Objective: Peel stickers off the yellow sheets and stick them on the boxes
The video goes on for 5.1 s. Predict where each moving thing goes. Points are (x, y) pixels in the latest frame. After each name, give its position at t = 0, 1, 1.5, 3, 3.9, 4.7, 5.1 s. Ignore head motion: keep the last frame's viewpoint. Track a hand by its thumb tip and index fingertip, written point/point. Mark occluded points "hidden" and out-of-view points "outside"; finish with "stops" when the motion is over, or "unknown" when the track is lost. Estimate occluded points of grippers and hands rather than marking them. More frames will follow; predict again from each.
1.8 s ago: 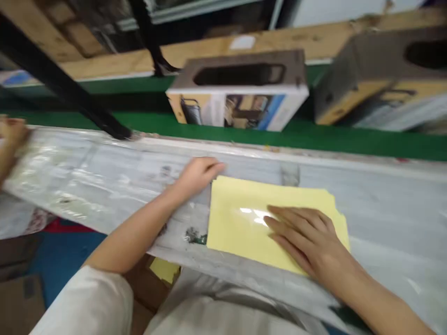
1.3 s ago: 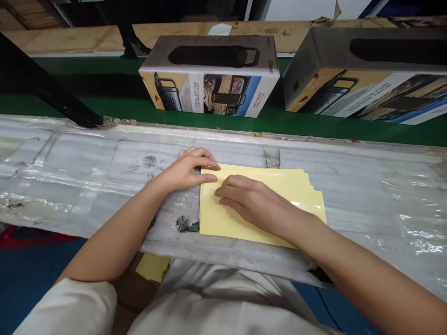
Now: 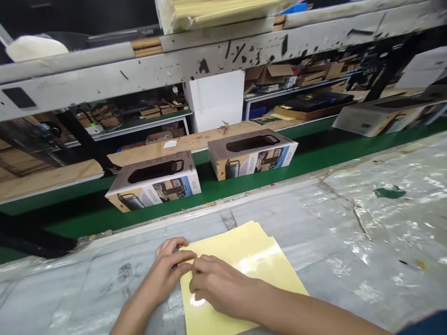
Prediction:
printed speaker box: (155, 181) (152, 179) (149, 181) (133, 187) stops
clear round sticker: hidden hidden hidden hidden hidden (206, 273) (237, 224)
left hand: (190, 259)/(196, 259) (190, 167)/(183, 161) (187, 167)/(179, 160) (197, 267)/(204, 254) (194, 266)/(204, 256) (191, 267)/(199, 260) (195, 266)/(210, 270)
right hand: (194, 298)/(195, 298) (185, 158)/(189, 151) (182, 156)/(183, 158) (213, 280)/(213, 293) (225, 276)/(214, 294) (218, 290)/(215, 298) (237, 224)/(241, 227)

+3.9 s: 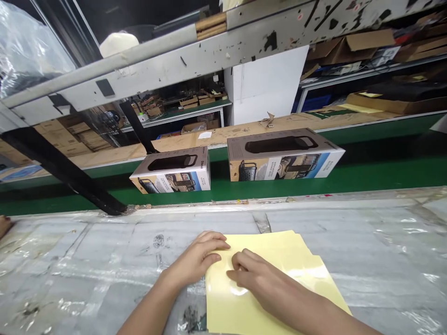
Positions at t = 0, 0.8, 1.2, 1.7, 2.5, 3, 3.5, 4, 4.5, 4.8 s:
printed speaker box: (283, 154) (283, 154) (283, 154) (272, 150) (261, 155) (257, 161) (257, 161) (257, 161) (257, 161) (250, 158)
clear round sticker: hidden (230, 264) (274, 227) (263, 156) hidden hidden hidden hidden hidden hidden
left hand: (219, 254)/(230, 247) (215, 253)/(224, 249) (220, 254)/(234, 262) (257, 163)/(259, 155) (251, 166)/(260, 154) (224, 257)/(228, 252) (223, 269)/(230, 267) (221, 273)/(233, 277) (232, 276)/(232, 275) (206, 154)/(197, 152)
right hand: (251, 273)/(237, 286) (240, 283)/(236, 289) (275, 226)/(278, 230) (269, 155)/(261, 152) unknown

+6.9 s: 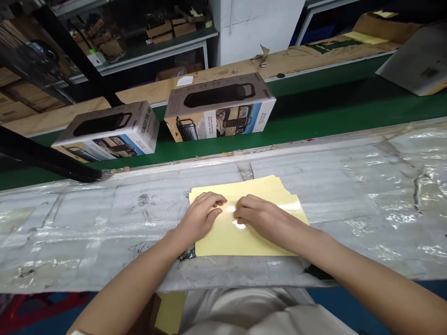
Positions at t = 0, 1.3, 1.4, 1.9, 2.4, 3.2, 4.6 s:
printed speaker box: (219, 109) (219, 109) (209, 110) (213, 119) (209, 122) (205, 120) (189, 109)
clear round sticker: hidden (246, 125) (235, 91) (194, 84) (193, 87) (188, 89) hidden
left hand: (218, 208)/(225, 205) (195, 128)/(207, 125) (186, 92)/(192, 86) (191, 85)/(191, 92) (188, 87)/(189, 94) (183, 88)/(185, 94) (198, 147)/(198, 138)
right hand: (240, 215)/(235, 224) (248, 117)/(250, 122) (233, 90)/(235, 91) (194, 81)/(194, 73) (195, 86)/(194, 79) (189, 88)/(186, 78) (282, 209)/(273, 205)

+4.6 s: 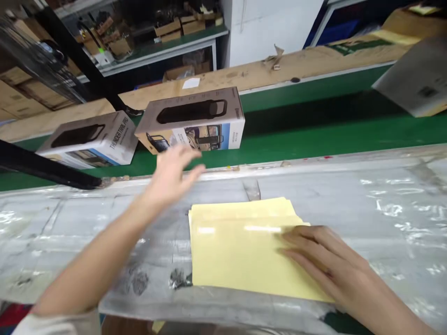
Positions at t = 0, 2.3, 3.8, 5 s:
printed speaker box: (191, 122) (191, 122) (162, 124) (158, 133)
clear round sticker: hidden (261, 141) (208, 110) hidden
right hand: (293, 246)/(282, 238) (261, 140)/(270, 138) (197, 107)/(209, 100) (268, 250)/(252, 233)

